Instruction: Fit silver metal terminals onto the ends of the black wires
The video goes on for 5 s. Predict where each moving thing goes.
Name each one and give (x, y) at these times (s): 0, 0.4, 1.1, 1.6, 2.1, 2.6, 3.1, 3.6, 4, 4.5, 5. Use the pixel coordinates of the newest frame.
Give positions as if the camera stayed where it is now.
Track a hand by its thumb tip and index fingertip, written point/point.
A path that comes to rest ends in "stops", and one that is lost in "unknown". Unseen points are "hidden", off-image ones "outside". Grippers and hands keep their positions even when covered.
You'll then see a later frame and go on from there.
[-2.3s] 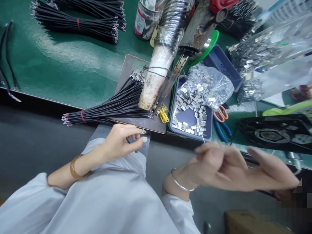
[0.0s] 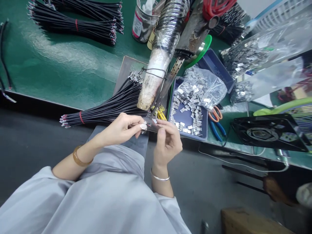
silver metal terminal: (154, 121) (153, 123) (149, 121) (152, 116) (152, 118) (153, 118) (154, 128) (150, 127) (152, 124) (152, 120) (152, 117)
black wire: (134, 125) (135, 125) (133, 121) (136, 117) (136, 119) (137, 120) (139, 129) (134, 129) (134, 124) (138, 122) (137, 119)
thin silver solder wire: hidden hidden (150, 129) (155, 121) (156, 121) (161, 106) (162, 110) hidden hidden hidden (162, 105)
left hand: (145, 126)/(139, 136) (147, 130)/(144, 133) (145, 124)/(144, 129) (148, 119)/(149, 124) (148, 120)/(151, 123) (148, 120)/(152, 124) (146, 129)/(150, 132) (144, 131)/(144, 135) (147, 126)/(145, 133) (146, 122)/(147, 128) (147, 118)/(148, 123)
right hand: (160, 128)/(155, 127) (162, 128)/(157, 131) (148, 130)/(149, 133) (152, 125)/(152, 128) (153, 124)/(153, 128) (153, 123)/(153, 128) (158, 122)/(159, 126) (149, 129)/(147, 130) (185, 133)/(187, 133) (151, 123)/(150, 126) (151, 121)/(151, 125)

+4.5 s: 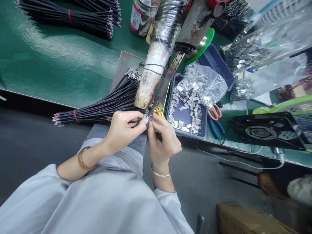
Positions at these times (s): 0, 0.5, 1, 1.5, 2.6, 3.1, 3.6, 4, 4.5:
silver metal terminal: (150, 119) (150, 116) (150, 118) (146, 137) hidden hidden hidden hidden hidden
silver metal terminal: hidden hidden hidden hidden hidden (165, 119) (150, 123) (150, 121) (150, 120)
black wire: (135, 121) (134, 118) (135, 121) (131, 135) hidden hidden hidden hidden hidden
thin silver solder wire: hidden (160, 104) (162, 103) (192, 127) hidden hidden (160, 110) (159, 110) hidden
left hand: (144, 121)/(145, 127) (144, 117)/(146, 123) (144, 121)/(145, 127) (140, 135)/(138, 143) (144, 127)/(144, 129) (143, 123)/(140, 132) (145, 125)/(142, 128) (145, 124)/(143, 125) (144, 124)/(143, 128)
right hand: (149, 123)/(148, 126) (149, 120)/(149, 124) (152, 123)/(152, 128) (198, 136)/(209, 133) (185, 114)/(188, 118) (169, 121)/(168, 124) (154, 127)/(152, 130) stops

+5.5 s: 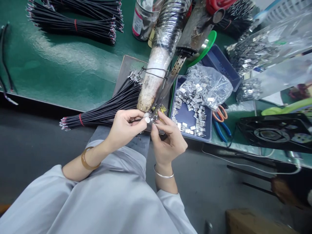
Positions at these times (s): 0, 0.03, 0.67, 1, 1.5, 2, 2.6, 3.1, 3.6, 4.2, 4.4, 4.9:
silver metal terminal: (153, 118) (153, 118) (154, 119) (153, 120) (153, 119) (153, 117) (151, 127) (149, 130) (152, 123) (152, 118) stops
black wire: (136, 119) (136, 119) (137, 120) (136, 121) (134, 121) (135, 119) (135, 129) (134, 128) (134, 123) (136, 120) stops
left hand: (148, 121)/(150, 124) (148, 121)/(150, 124) (149, 121)/(151, 125) (148, 122)/(149, 127) (148, 122)/(149, 127) (148, 121)/(152, 124) (145, 130)/(146, 135) (145, 131)/(148, 135) (148, 125)/(149, 129) (148, 121)/(150, 125) (147, 121)/(151, 125) (147, 122)/(147, 127)
right hand: (152, 125)/(153, 126) (152, 125)/(153, 126) (152, 123)/(152, 125) (152, 125)/(152, 128) (153, 123)/(153, 125) (151, 123)/(151, 127) (155, 124)/(155, 128) (152, 129)/(150, 133) (156, 128)/(157, 129) (153, 122)/(153, 126) (153, 122)/(152, 125) (152, 125)/(151, 131)

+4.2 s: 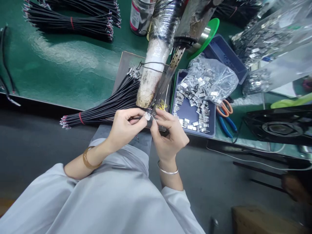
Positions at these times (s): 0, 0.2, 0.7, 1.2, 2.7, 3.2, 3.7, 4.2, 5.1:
silver metal terminal: (152, 115) (152, 115) (152, 116) (148, 135) hidden hidden hidden hidden hidden
black wire: (136, 117) (136, 117) (136, 118) (133, 137) hidden hidden hidden hidden hidden
left hand: (148, 118)/(150, 122) (147, 117)/(151, 122) (147, 119)/(147, 124) (142, 137)/(142, 143) (150, 128)/(145, 126) (150, 130)/(149, 131) (147, 126)/(146, 130) (147, 126)/(144, 129) (148, 119)/(148, 123)
right hand: (153, 119)/(152, 123) (153, 118)/(152, 122) (151, 121)/(151, 128) (198, 126)/(197, 120) (153, 124)/(150, 126) (150, 125)/(149, 128) (150, 124)/(148, 125) (155, 126)/(152, 126) (153, 124)/(153, 128)

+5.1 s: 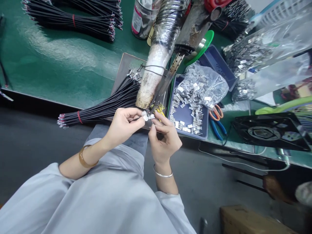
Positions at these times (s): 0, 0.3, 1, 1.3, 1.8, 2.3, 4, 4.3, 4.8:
silver metal terminal: (152, 116) (151, 115) (151, 115) (151, 119) (150, 121) (151, 125) (148, 133) hidden hidden
black wire: (134, 118) (135, 116) (135, 117) (135, 120) (135, 121) (134, 125) (133, 134) hidden hidden
left hand: (146, 119)/(146, 124) (147, 116)/(149, 121) (147, 119)/(149, 122) (147, 121)/(149, 125) (146, 122)/(147, 127) (146, 126)/(148, 132) (140, 135)/(138, 143) (135, 114)/(136, 117) (141, 123)/(144, 125)

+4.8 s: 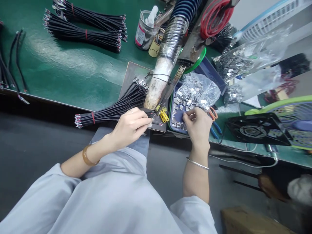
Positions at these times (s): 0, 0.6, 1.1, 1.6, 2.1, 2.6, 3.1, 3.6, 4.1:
silver metal terminal: hidden (162, 122) (160, 124) (160, 124) (158, 123) (159, 118) stops
black wire: (148, 117) (142, 122) (142, 123) (141, 123) (141, 122) (142, 119) (144, 117) stops
thin silver solder wire: hidden (166, 110) (165, 112) (166, 111) (158, 128) (155, 126) hidden hidden hidden
left hand: (150, 123)/(152, 125) (154, 124)/(155, 127) (154, 127)/(152, 129) (155, 126)/(153, 128) (154, 126)/(152, 127) (154, 121)/(154, 126) (154, 118)/(156, 121) (154, 120)/(156, 123) (154, 118)/(157, 120)
right hand: (185, 113)/(188, 117) (164, 127)/(164, 127) (164, 127)/(165, 129) (162, 129)/(163, 130) (161, 131)/(162, 131) (155, 128)/(156, 130) (157, 123)/(158, 125) (158, 125)/(158, 127) (157, 121)/(158, 122)

